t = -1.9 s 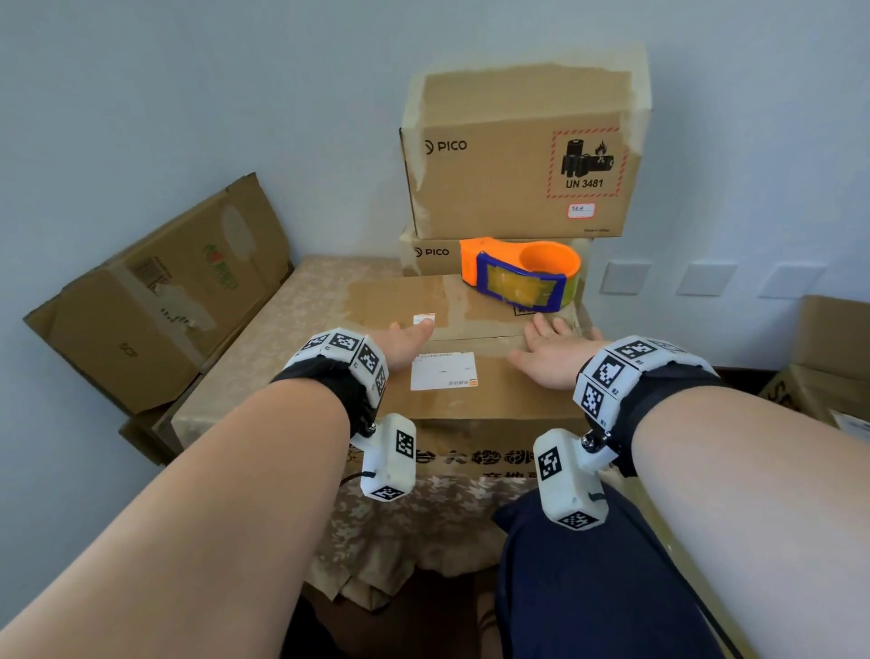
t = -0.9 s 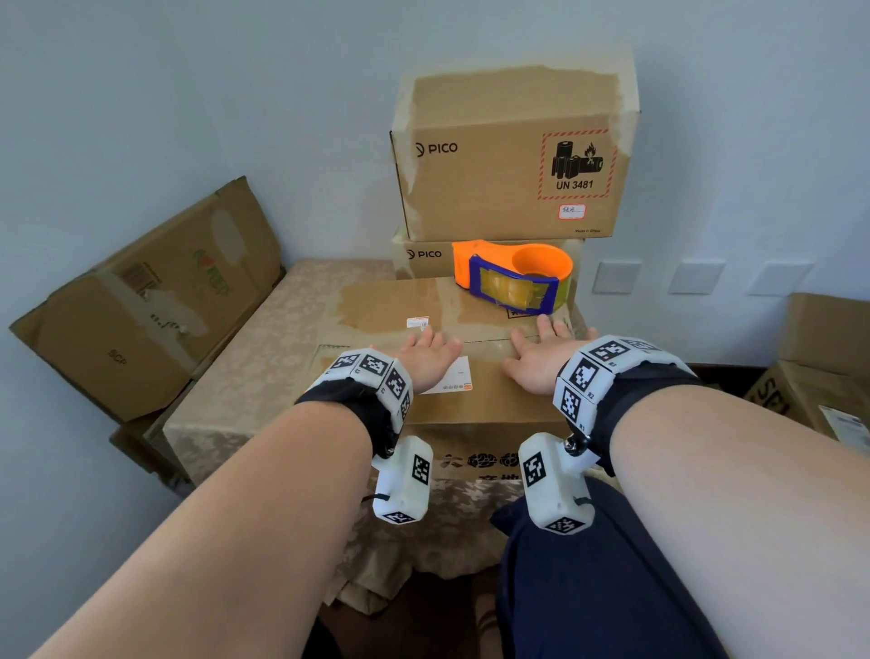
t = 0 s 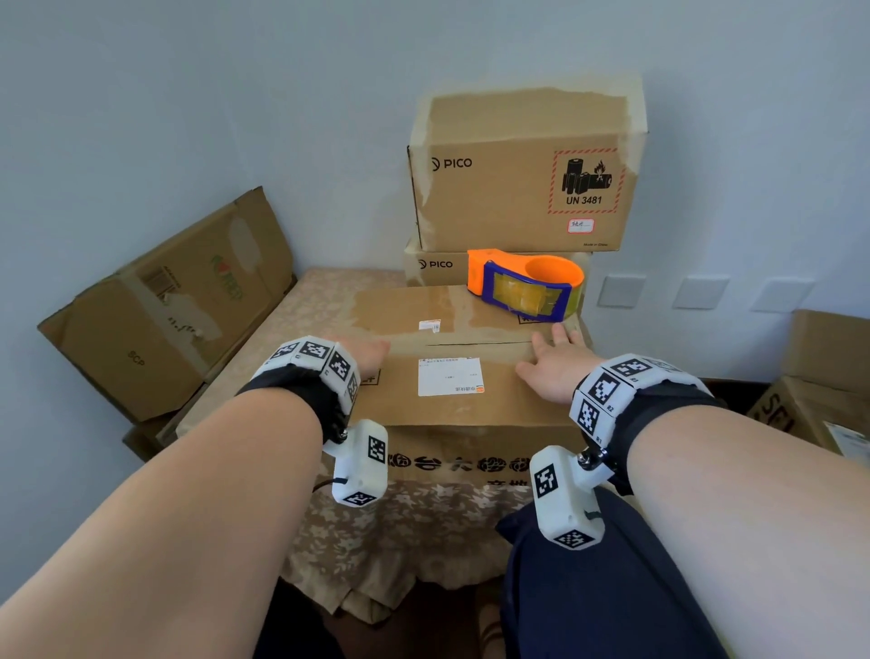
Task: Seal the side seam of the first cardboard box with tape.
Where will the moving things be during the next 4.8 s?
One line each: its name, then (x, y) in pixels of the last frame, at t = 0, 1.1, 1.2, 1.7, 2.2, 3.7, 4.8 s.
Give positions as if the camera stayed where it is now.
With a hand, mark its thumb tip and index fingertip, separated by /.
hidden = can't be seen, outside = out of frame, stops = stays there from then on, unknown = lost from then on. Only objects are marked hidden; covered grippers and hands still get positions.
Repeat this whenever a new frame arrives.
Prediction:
brown cardboard box with white label: (462, 364) (379, 369) (375, 370) (372, 374) (373, 378) (373, 359) (352, 345)
orange and blue tape dispenser: (526, 285) (526, 285) (526, 285) (456, 293) (459, 299) (439, 286) (398, 309)
left hand: (383, 342)/(361, 348) (462, 381)/(414, 339) (468, 388)/(412, 339) (421, 423)/(408, 340) (379, 391)/(343, 347) (344, 427)/(374, 362) (381, 366)/(383, 342)
right hand: (522, 361)/(537, 330) (496, 379)/(485, 360) (494, 379)/(486, 363) (476, 330)/(478, 278) (474, 304)/(489, 296) (478, 278)/(483, 304) (409, 306)/(425, 305)

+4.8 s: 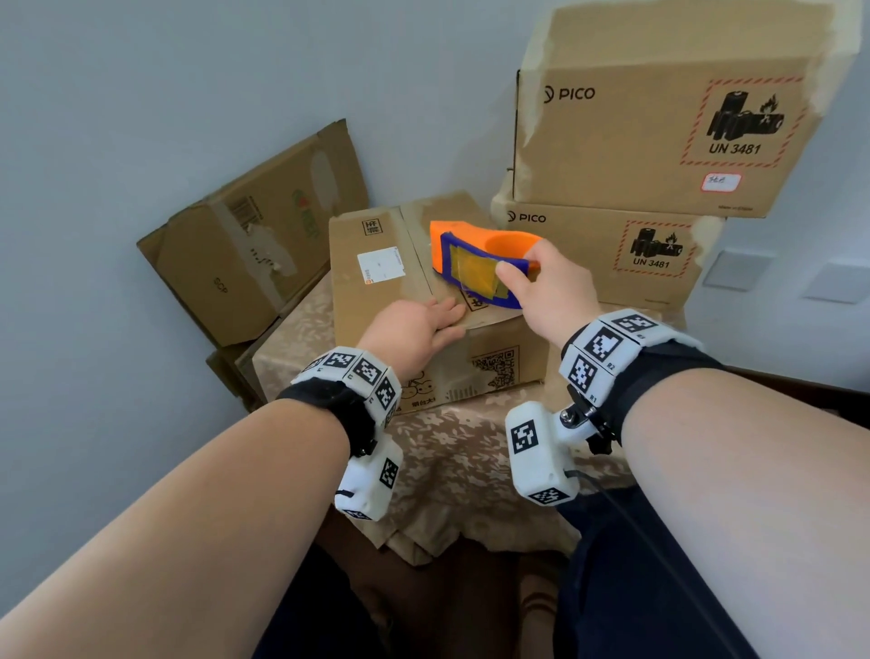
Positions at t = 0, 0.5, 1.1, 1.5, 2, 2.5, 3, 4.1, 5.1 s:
orange and blue tape dispenser: (484, 262) (481, 259) (490, 270) (472, 241) (431, 257) (387, 267) (382, 276) (467, 284) (401, 286)
left hand: (461, 324)/(464, 297) (464, 327)/(465, 302) (417, 357)/(385, 299) (386, 258)/(385, 269) (325, 231)/(345, 256) (306, 284)/(306, 279) (288, 292)/(294, 283) (355, 280)/(366, 283) (275, 305)/(276, 316)
right hand: (501, 260)/(518, 260) (497, 268)/(518, 275) (507, 273)/(522, 272) (505, 230)/(522, 261) (466, 211)/(471, 266) (408, 219)/(431, 270) (404, 203)/(435, 268) (475, 228)/(488, 259) (390, 236)/(423, 268)

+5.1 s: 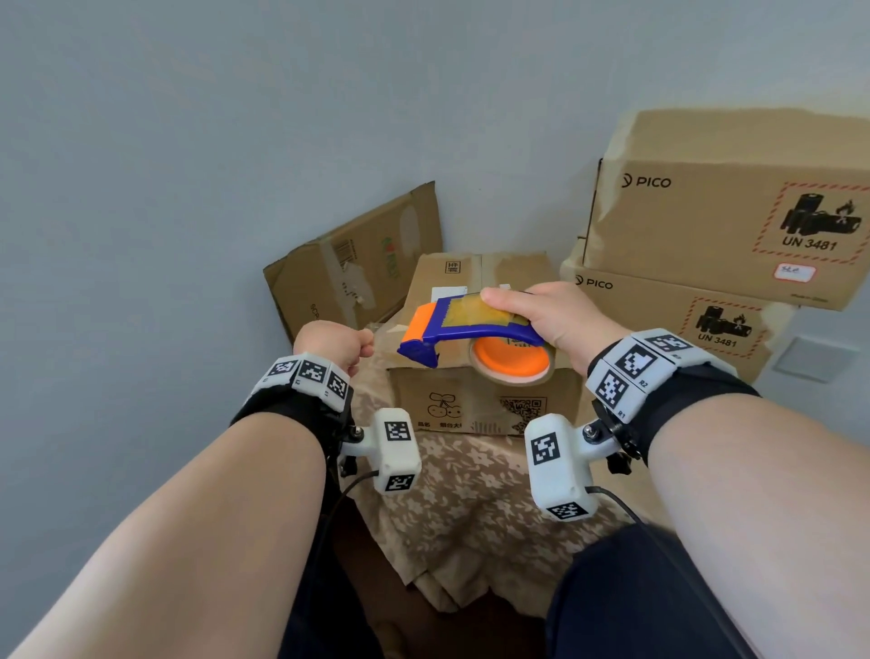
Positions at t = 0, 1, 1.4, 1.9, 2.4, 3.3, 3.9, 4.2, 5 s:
orange and blue tape dispenser: (483, 332) (457, 344) (453, 348) (452, 347) (455, 346) (456, 346) (455, 343) (456, 348) (511, 343)
left hand: (367, 334)/(369, 343) (362, 364)/(363, 379) (366, 377)/(367, 391) (381, 382)/(386, 401) (370, 358)/(389, 370) (405, 386)/(414, 344) (390, 377)/(403, 344) (393, 379)/(402, 354) (389, 373)/(411, 338)
right hand: (480, 289)/(505, 320) (447, 308)/(477, 323) (458, 303)/(472, 320) (459, 303)/(474, 321) (460, 301)/(476, 314) (459, 300)/(473, 314) (456, 300)/(473, 316) (452, 305)/(485, 311) (506, 310)/(551, 321)

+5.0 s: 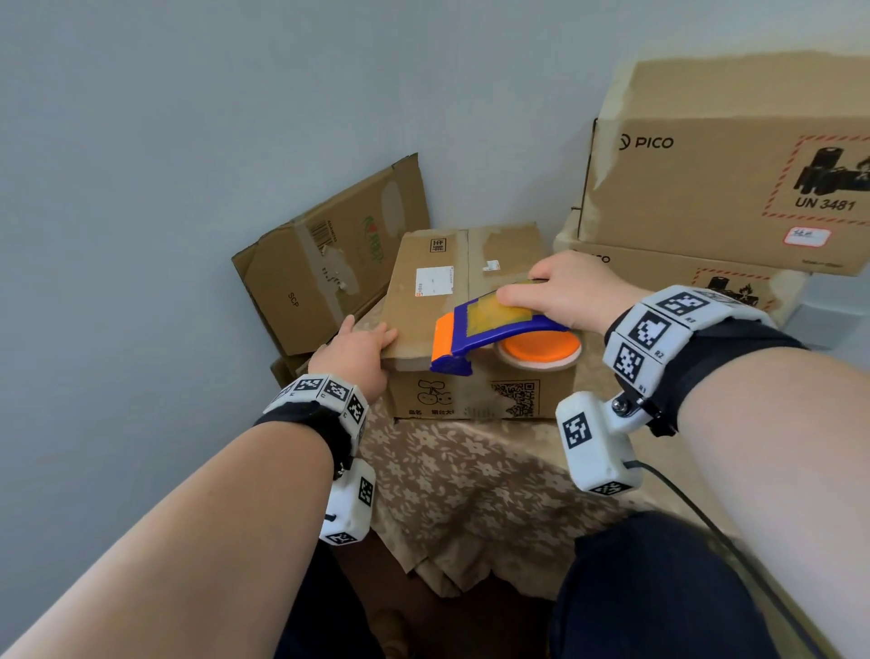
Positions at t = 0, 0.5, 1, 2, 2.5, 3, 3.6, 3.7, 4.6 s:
brown cardboard box with white label: (473, 318) (472, 317) (472, 316) (451, 317) stops
orange and blue tape dispenser: (503, 329) (503, 331) (502, 328) (465, 331) (475, 331) (502, 326) (506, 332) (505, 332) (525, 335)
left hand: (374, 365)/(396, 326) (375, 365)/(396, 323) (393, 370)/(394, 342) (423, 394)/(410, 319) (422, 398)/(411, 323) (421, 398)/(407, 317) (455, 399)/(439, 316) (464, 399)/(448, 316) (458, 403)/(444, 319)
right hand: (497, 292)/(547, 303) (495, 294)/(544, 302) (494, 287)/(542, 306) (458, 280)/(482, 315) (465, 286)/(522, 308) (490, 296)/(548, 306) (494, 295)/(553, 307) (496, 295)/(552, 309) (507, 305)/(572, 310)

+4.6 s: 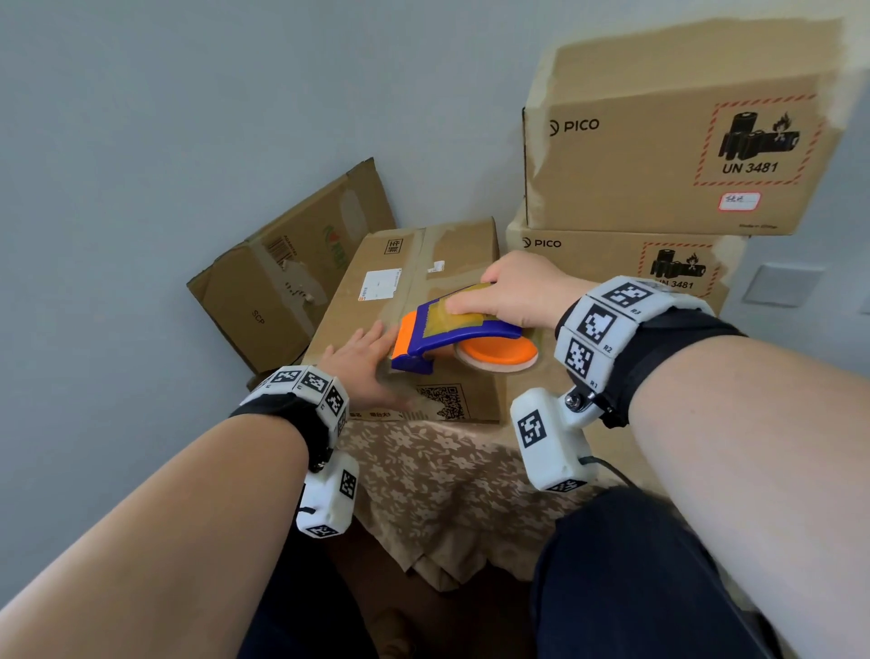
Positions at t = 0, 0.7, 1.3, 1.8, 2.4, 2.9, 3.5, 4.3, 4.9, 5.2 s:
brown cardboard box with white label: (411, 318) (412, 317) (409, 319) (381, 319) (379, 317) (379, 315) (382, 312) (389, 310) stops
orange and blue tape dispenser: (462, 330) (493, 335) (484, 336) (428, 342) (439, 335) (483, 326) (510, 334) (534, 344) (569, 361) (546, 373)
left hand: (417, 403)/(399, 321) (429, 397)/(412, 315) (428, 390)/(414, 311) (391, 390)/(382, 312) (395, 394)/(389, 322) (396, 394)/(389, 315) (412, 394)/(390, 308) (451, 397)/(441, 303) (461, 404)/(442, 302) (471, 335)/(441, 305)
right hand: (443, 303)/(502, 301) (476, 306)/(529, 311) (465, 304)/(514, 318) (415, 313)/(460, 329) (424, 308)/(481, 316) (470, 296)/(523, 304) (494, 310)/(545, 322) (530, 315)/(583, 331) (565, 334)/(607, 355) (535, 349)/(584, 362)

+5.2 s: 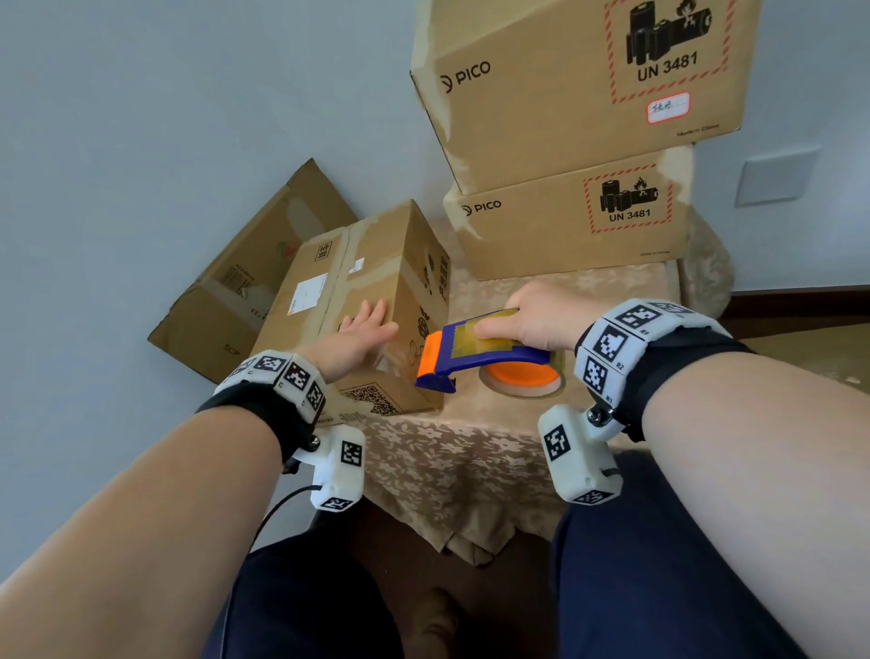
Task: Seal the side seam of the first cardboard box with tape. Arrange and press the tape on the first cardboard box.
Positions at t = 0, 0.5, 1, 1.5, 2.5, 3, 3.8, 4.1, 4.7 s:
orange and blue tape dispenser: (489, 351) (468, 353) (461, 347) (460, 341) (517, 330) (482, 323) stops
left hand: (409, 328)/(382, 301) (401, 348)/(382, 295) (400, 356)/(383, 291) (403, 362)/(385, 289) (406, 375)/(388, 283) (423, 344)/(385, 287) (348, 343)/(346, 314) (338, 341)/(331, 317) (301, 349)/(295, 326)
right hand: (470, 330)/(520, 332) (440, 326)/(496, 327) (448, 314)/(481, 311) (457, 309)/(478, 311) (520, 342)/(524, 340) (451, 295)/(460, 315) (333, 329)/(356, 308) (329, 334)/(351, 313) (323, 342)/(348, 314)

